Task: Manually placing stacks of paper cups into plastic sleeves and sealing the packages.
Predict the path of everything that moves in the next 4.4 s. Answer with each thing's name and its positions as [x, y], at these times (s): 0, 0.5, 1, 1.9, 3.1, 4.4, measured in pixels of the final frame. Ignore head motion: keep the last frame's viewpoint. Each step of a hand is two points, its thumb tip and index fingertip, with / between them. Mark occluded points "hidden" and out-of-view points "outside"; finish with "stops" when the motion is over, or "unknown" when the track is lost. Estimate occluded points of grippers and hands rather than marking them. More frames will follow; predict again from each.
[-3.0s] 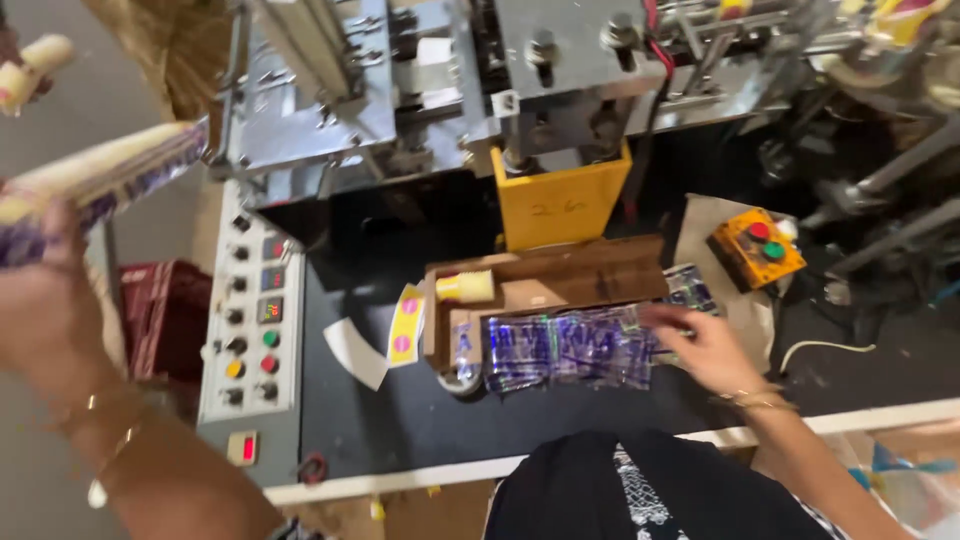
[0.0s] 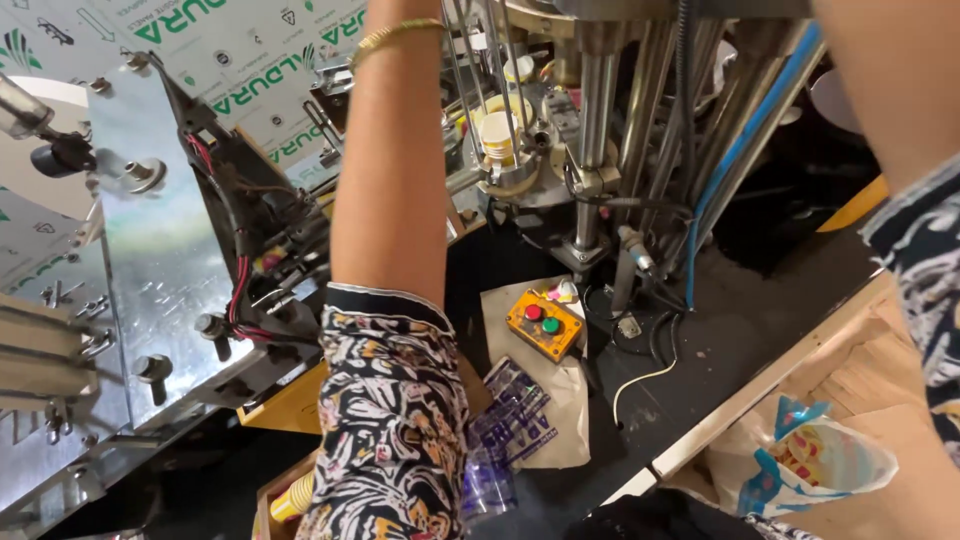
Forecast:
long stack of yellow paper cups: hidden [544, 233] [448, 458] [435, 448] outside outside
short stack of yellow paper cups: hidden hidden hidden [351, 535] [397, 480] [349, 503]
yellow paper cup: hidden hidden hidden hidden [472, 439] [637, 403]

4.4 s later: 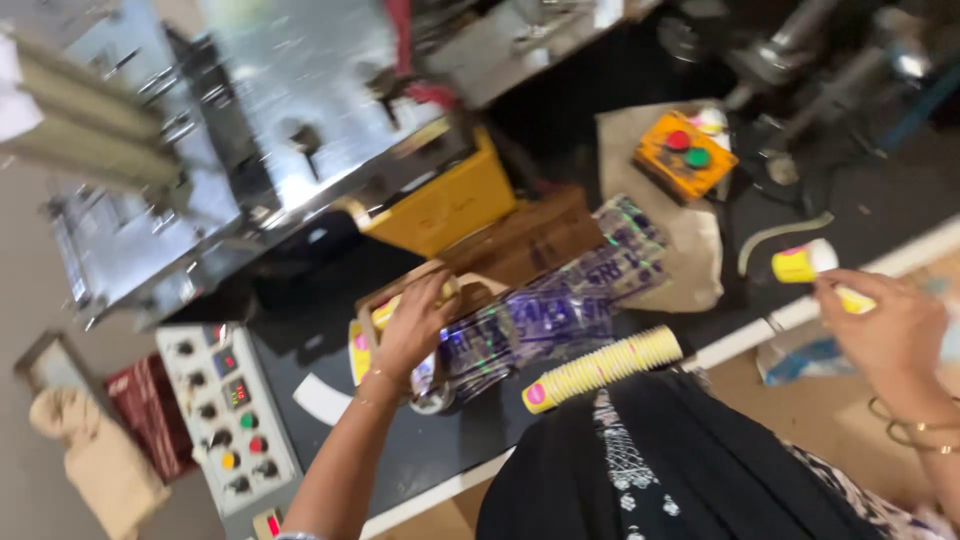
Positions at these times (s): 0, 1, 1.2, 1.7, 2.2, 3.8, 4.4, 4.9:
long stack of yellow paper cups: [603, 368] [603, 368] [603, 368] [603, 368] [603, 368] [623, 282] [598, 220] [547, 228]
short stack of yellow paper cups: [430, 294] hidden hidden [424, 267] stops
yellow paper cup: [802, 262] [904, 338] [819, 305] [482, 263] [438, 271] hidden hidden hidden
left hand: [447, 312]/[452, 292] [426, 296]/[424, 267] [455, 322]/[451, 297] [472, 368]/[467, 357] [458, 355]/[454, 345] unknown
right hand: [821, 286]/[828, 284] [938, 350]/[935, 327] [846, 331]/[853, 290] [478, 273]/[498, 270] [443, 277]/[453, 268] [662, 270]/[676, 254] [654, 201]/[641, 197] [598, 212]/[600, 193]

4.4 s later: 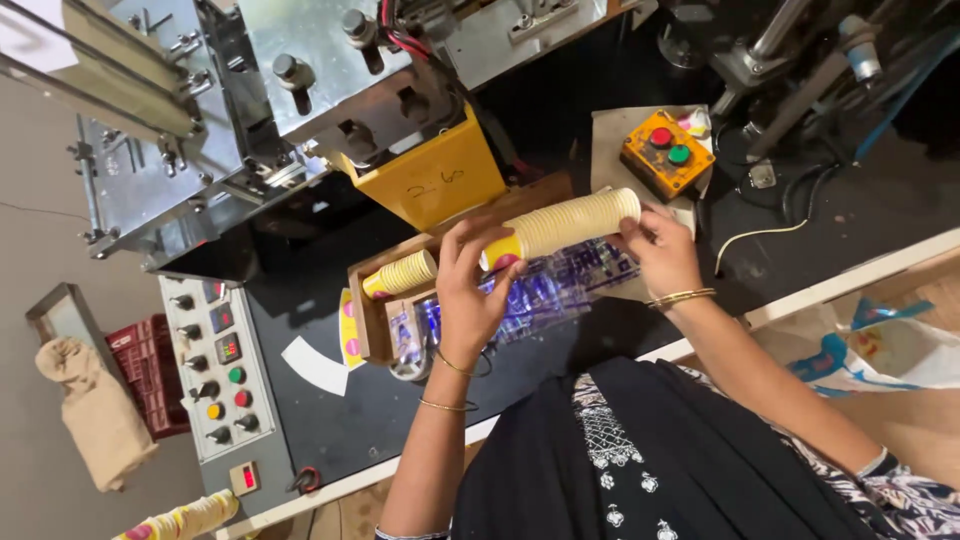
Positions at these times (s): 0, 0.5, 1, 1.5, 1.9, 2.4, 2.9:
long stack of yellow paper cups: [561, 228] [527, 240] [489, 249] [455, 256] [455, 256] [449, 247] [449, 247]
left hand: [523, 265]/[503, 230] [480, 274]/[476, 245] [465, 288]/[448, 243] [518, 257]/[508, 222] [444, 283]/[426, 261] [374, 315]/[349, 295] [382, 327]/[351, 307]
right hand: [622, 221]/[611, 216] [575, 230]/[578, 212] [539, 239]/[543, 236] [526, 241]/[522, 229] [568, 267]/[567, 257] [471, 342]/[464, 317] [473, 338]/[466, 305]

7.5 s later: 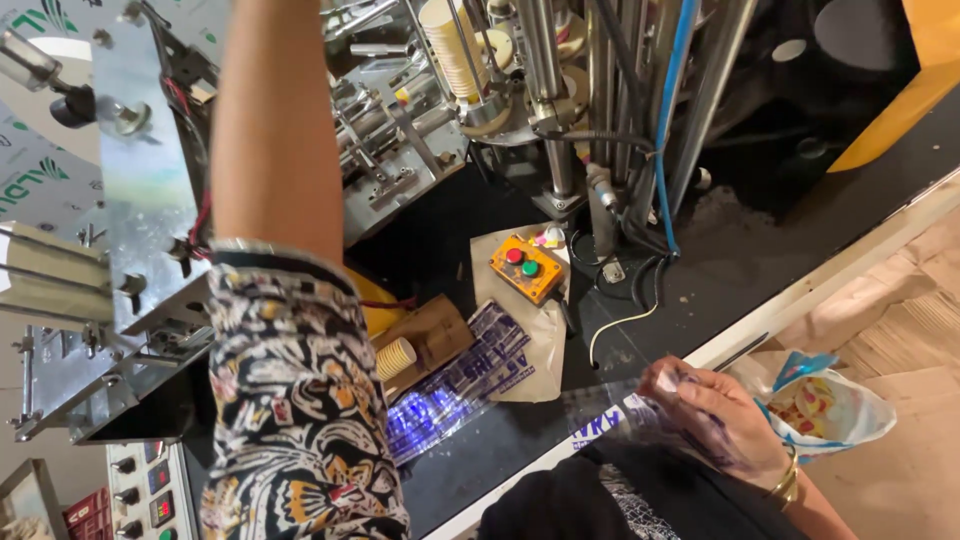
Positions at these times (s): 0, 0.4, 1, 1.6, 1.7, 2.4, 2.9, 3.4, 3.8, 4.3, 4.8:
yellow paper cup: hidden hidden [697, 367] [730, 381] [721, 381] [717, 389] [709, 370] [681, 365] [598, 361] [599, 329] [769, 320]
yellow paper cup: hidden hidden hidden hidden hidden hidden hidden hidden [701, 355] [656, 359] [615, 392]
clear plastic sleeve with purple print: [638, 413] [618, 420] [640, 413] [781, 421] [767, 411] [712, 440] [715, 438] [717, 436] [683, 400] [664, 399] hidden
right hand: [686, 383]/[654, 385] [675, 405]/[665, 411] [670, 431]/[678, 407] [749, 387]/[772, 359] [745, 377]/[762, 366] [724, 391]/[718, 389] [711, 397]/[723, 390] [697, 405]/[696, 400] [707, 389]/[710, 382] [667, 390]/[668, 378] [624, 409]/[617, 403]

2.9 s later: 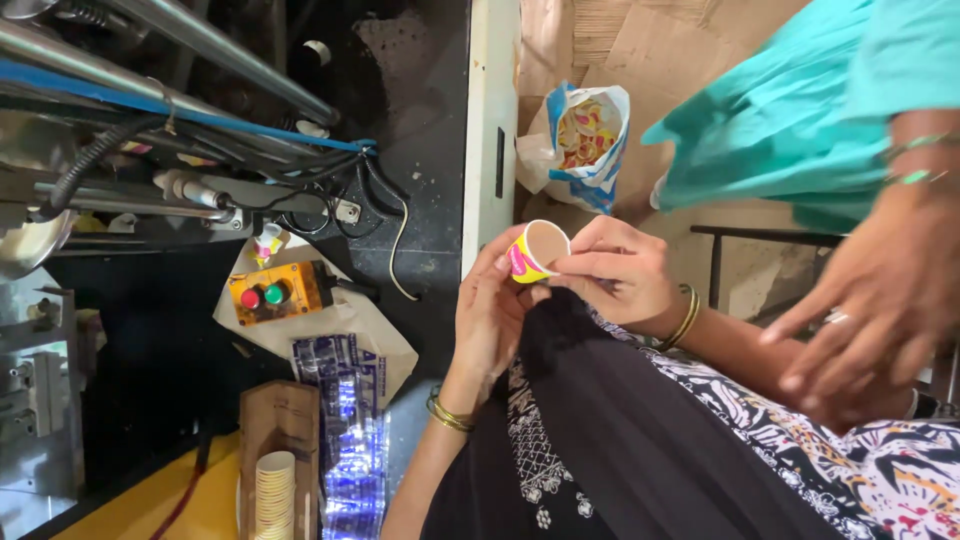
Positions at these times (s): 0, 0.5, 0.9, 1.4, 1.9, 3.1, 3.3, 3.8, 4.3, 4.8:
yellow paper cup: [535, 252] [516, 263] [465, 314] [439, 288] [548, 130] hidden hidden hidden hidden hidden
yellow paper cup: hidden hidden [520, 244] [494, 284] [503, 319] outside outside outside [384, 513] [384, 513]
clear plastic sleeve with purple print: [593, 286] [591, 290] [545, 287] [532, 300] hidden [558, 350] [542, 371] [517, 452] [450, 469] [459, 491]
left hand: [504, 256]/[522, 226] [533, 263]/[518, 239] [463, 296]/[472, 287] [443, 284]/[437, 257] [550, 147]/[508, 69] outside outside [415, 490]/[368, 483] [434, 492]/[422, 481] [432, 488]/[434, 498]
right hand: [555, 277]/[556, 265] [557, 281]/[553, 276] [553, 257]/[549, 251] [529, 287]/[518, 282] [524, 316]/[515, 315] [534, 344]/[499, 323] [514, 364]/[492, 353] [467, 416]/[428, 413] [465, 461]/[444, 445] [459, 480]/[452, 471]

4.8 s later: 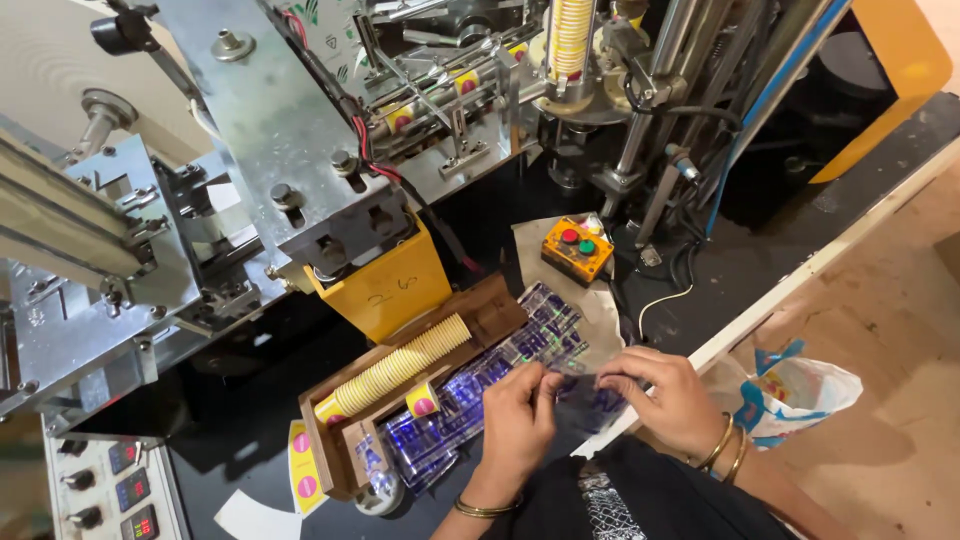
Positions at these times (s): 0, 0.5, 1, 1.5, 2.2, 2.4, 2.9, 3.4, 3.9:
clear plastic sleeve with purple print: [585, 397] [591, 396] [593, 395] [591, 399] [582, 428] [545, 424] [486, 427] [497, 394] [501, 416]
left hand: [557, 382]/[550, 390] [576, 376]/[560, 386] [567, 383]/[568, 382] [558, 387]/[552, 396] [539, 392]/[542, 401] [506, 400]/[513, 414] [348, 408]/[351, 412] [364, 412]/[364, 402] [372, 413]/[372, 409]
right hand: [608, 383]/[604, 376] [606, 371]/[603, 357] [609, 357]/[607, 351] [606, 375]/[603, 368] [576, 391]/[578, 387] [545, 401]/[549, 394] [626, 431]/[629, 418] [650, 375]/[649, 389] [634, 373]/[627, 368]

